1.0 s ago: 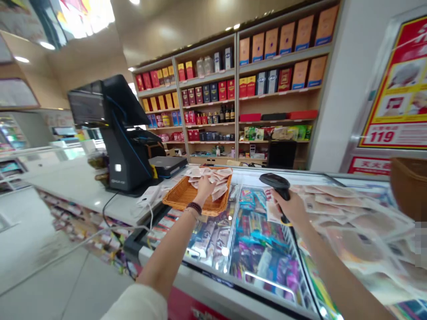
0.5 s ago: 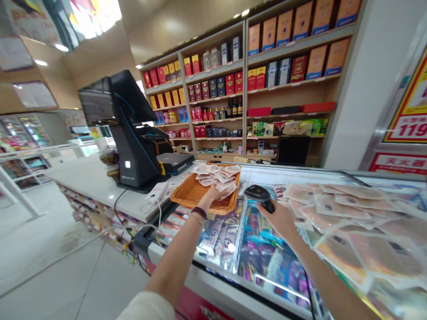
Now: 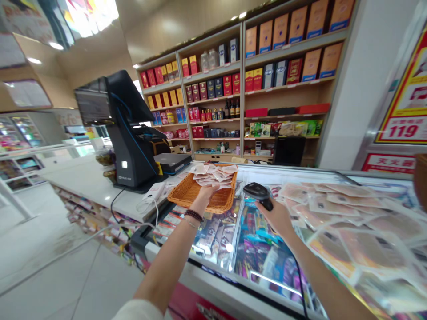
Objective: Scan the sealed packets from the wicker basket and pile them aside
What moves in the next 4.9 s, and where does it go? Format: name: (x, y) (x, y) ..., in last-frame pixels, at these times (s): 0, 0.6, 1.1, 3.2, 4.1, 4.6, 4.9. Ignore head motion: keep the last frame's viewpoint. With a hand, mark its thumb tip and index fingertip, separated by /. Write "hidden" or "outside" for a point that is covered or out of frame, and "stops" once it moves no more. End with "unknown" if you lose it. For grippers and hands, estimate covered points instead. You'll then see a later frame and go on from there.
black handheld barcode scanner: (259, 194) (277, 189) (285, 193) (268, 184) (259, 193) (264, 189) (289, 195)
sealed translucent snack packet: (212, 183) (240, 169) (253, 174) hidden hidden hidden hidden
sealed translucent snack packet: hidden hidden hidden (221, 183) (232, 176) (239, 170) (256, 177)
left hand: (223, 184)/(219, 184) (242, 176)/(239, 172) (257, 181)/(253, 176) (219, 179)/(216, 175) unknown
right hand: (256, 201)/(260, 207) (270, 194)/(276, 206) (279, 198)/(286, 211) (262, 189)/(269, 201) (254, 200)/(258, 206) (258, 196)/(264, 207) (281, 201)/(289, 215)

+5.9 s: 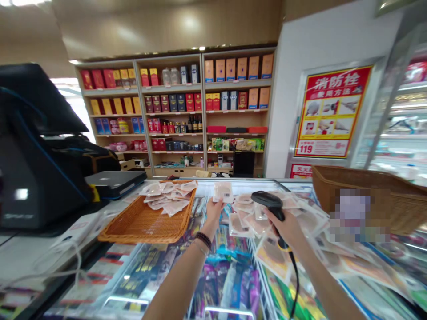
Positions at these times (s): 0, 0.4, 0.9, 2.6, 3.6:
black handheld barcode scanner: (269, 202) (307, 210) (279, 204) (224, 213) (242, 210)
sealed translucent snack packet: (223, 191) (261, 197) (245, 203) hidden hidden
sealed translucent snack packet: hidden hidden hidden (175, 198) (218, 201)
left hand: (225, 194)/(221, 196) (258, 187)/(256, 190) (236, 197)/(236, 193) (170, 204)/(168, 199) (219, 207)/(216, 203)
right hand: (264, 209)/(272, 221) (300, 215)/(307, 231) (272, 211)/(280, 223) (218, 222)/(226, 232) (236, 217)/(243, 230)

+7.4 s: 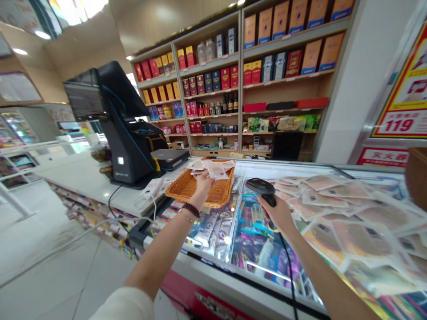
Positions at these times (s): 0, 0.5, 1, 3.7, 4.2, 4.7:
black handheld barcode scanner: (263, 188) (294, 190) (290, 195) (269, 189) (266, 189) (260, 192)
sealed translucent snack packet: (216, 170) (254, 175) (253, 177) hidden hidden hidden
left hand: (219, 177)/(216, 170) (257, 184)/(253, 180) (255, 185)/(250, 182) unknown
right hand: (256, 195)/(263, 206) (286, 195)/(294, 208) (283, 202)/(292, 216) (262, 194)/(269, 207) (260, 195)/(265, 205) (254, 200)/(260, 208)

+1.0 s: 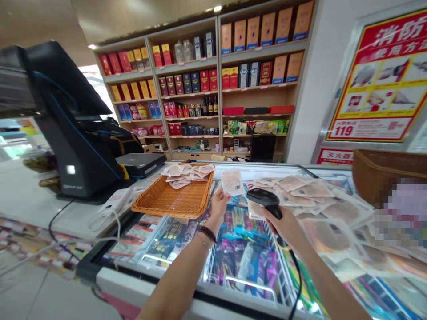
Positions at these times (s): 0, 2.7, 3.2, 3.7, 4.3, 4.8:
black handheld barcode scanner: (266, 200) (247, 194) (243, 195) (238, 198) (243, 199) (277, 197)
sealed translucent snack packet: hidden hidden hidden (189, 188) (215, 187) (241, 187)
right hand: (260, 208)/(268, 220) (239, 200)/(247, 213) (238, 201)/(244, 212) (232, 208)/(239, 215) (237, 207)/(245, 217) (268, 203)/(276, 217)

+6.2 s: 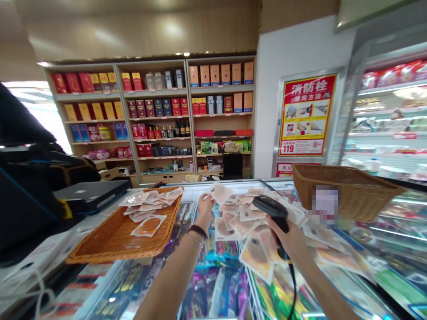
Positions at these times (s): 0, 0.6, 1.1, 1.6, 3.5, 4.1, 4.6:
black handheld barcode scanner: (272, 210) (294, 214) (234, 208) (205, 216) (217, 213) (282, 209) (269, 211)
sealed translucent snack packet: (234, 206) (258, 200) hidden hidden hidden hidden hidden
sealed translucent snack packet: (149, 226) (149, 226) (149, 226) (152, 226) (195, 211) (221, 204) (240, 199)
right hand: (265, 216)/(273, 232) (286, 220)/(295, 239) (226, 214)/(234, 226) (197, 223)/(206, 233) (210, 221)/(217, 233) (274, 215)/(280, 229) (261, 217)/(267, 231)

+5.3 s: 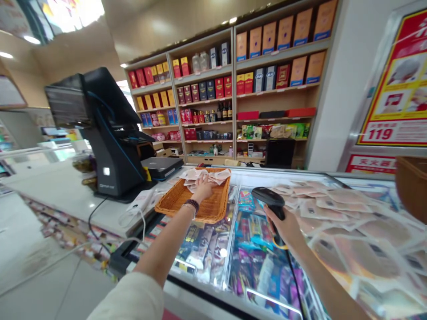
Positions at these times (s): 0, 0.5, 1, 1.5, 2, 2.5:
black handheld barcode scanner: (270, 199) (274, 198) (271, 200) (279, 203) (281, 203) (298, 208)
sealed translucent snack packet: (221, 175) (222, 175) (217, 182) (211, 190) (233, 176) (256, 194)
right hand: (262, 204)/(269, 218) (264, 204)/(272, 218) (263, 207)/(271, 219) (270, 207)/(276, 221) (272, 210)/(280, 223) (291, 214)/(299, 231)

